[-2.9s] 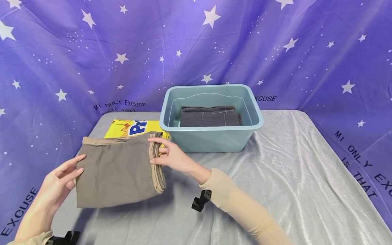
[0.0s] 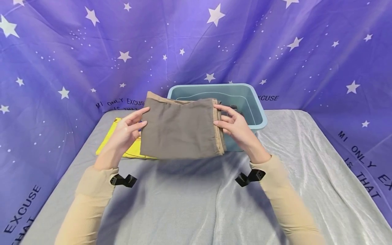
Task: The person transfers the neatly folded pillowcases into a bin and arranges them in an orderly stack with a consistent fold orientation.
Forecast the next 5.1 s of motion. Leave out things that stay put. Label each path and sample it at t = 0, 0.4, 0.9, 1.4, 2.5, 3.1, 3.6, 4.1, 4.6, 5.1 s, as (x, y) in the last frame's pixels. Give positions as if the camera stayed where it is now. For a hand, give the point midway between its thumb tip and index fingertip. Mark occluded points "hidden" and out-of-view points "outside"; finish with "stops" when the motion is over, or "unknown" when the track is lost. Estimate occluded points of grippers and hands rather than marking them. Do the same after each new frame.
folded gray-brown pillowcase with tan trim: (182, 129) (191, 125) (201, 120) (206, 116) (211, 107) (213, 105) (214, 104) (207, 118) stops
left hand: (150, 115) (160, 110) (170, 105) (176, 101) (183, 93) (186, 92) (188, 93) (179, 92) (170, 93) (165, 96)
right hand: (217, 114) (225, 110) (234, 106) (239, 100) (242, 92) (242, 90) (243, 91) (243, 91) (233, 94) (227, 99)

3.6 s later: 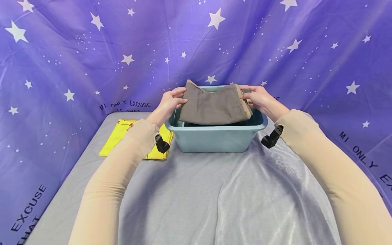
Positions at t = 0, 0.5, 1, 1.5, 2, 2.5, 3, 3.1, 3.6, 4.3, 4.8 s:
folded gray-brown pillowcase with tan trim: (215, 105) (209, 118) stops
left hand: (189, 94) (181, 93) (172, 94) (167, 98) (160, 103) (152, 109) (142, 117) (139, 118) (132, 125) (125, 131) (121, 134)
right hand: (243, 92) (244, 93) (234, 95) (228, 100) (223, 104) (219, 113) (210, 122) (208, 125) (198, 135) (183, 148) (177, 152)

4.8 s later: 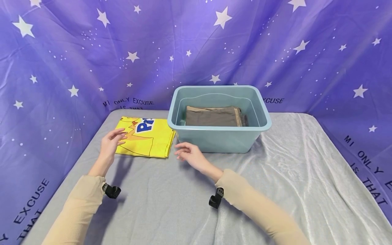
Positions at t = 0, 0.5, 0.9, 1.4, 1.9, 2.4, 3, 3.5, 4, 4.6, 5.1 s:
left hand: (124, 131) (123, 132) (121, 133) (118, 132) (115, 133) (115, 135) (114, 137) (113, 138) stops
right hand: (179, 151) (175, 150) (174, 148) (172, 144) (171, 142) (170, 140) (169, 141) (169, 141) (168, 143) (167, 144) (165, 142)

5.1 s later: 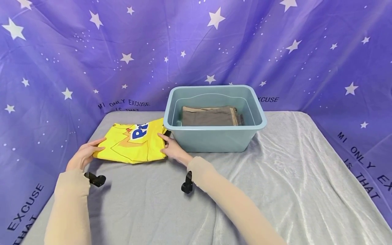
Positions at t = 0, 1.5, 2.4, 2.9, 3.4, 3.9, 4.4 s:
folded yellow printed pillowcase: (132, 142) (120, 141) (140, 119) (165, 108) (188, 104) (205, 101) (211, 104)
left hand: (107, 142) (85, 143) (101, 120) (128, 107) (151, 99) (169, 98) (176, 101)
right hand: (161, 143) (153, 137) (179, 115) (206, 104) (227, 99) (244, 97) (250, 99)

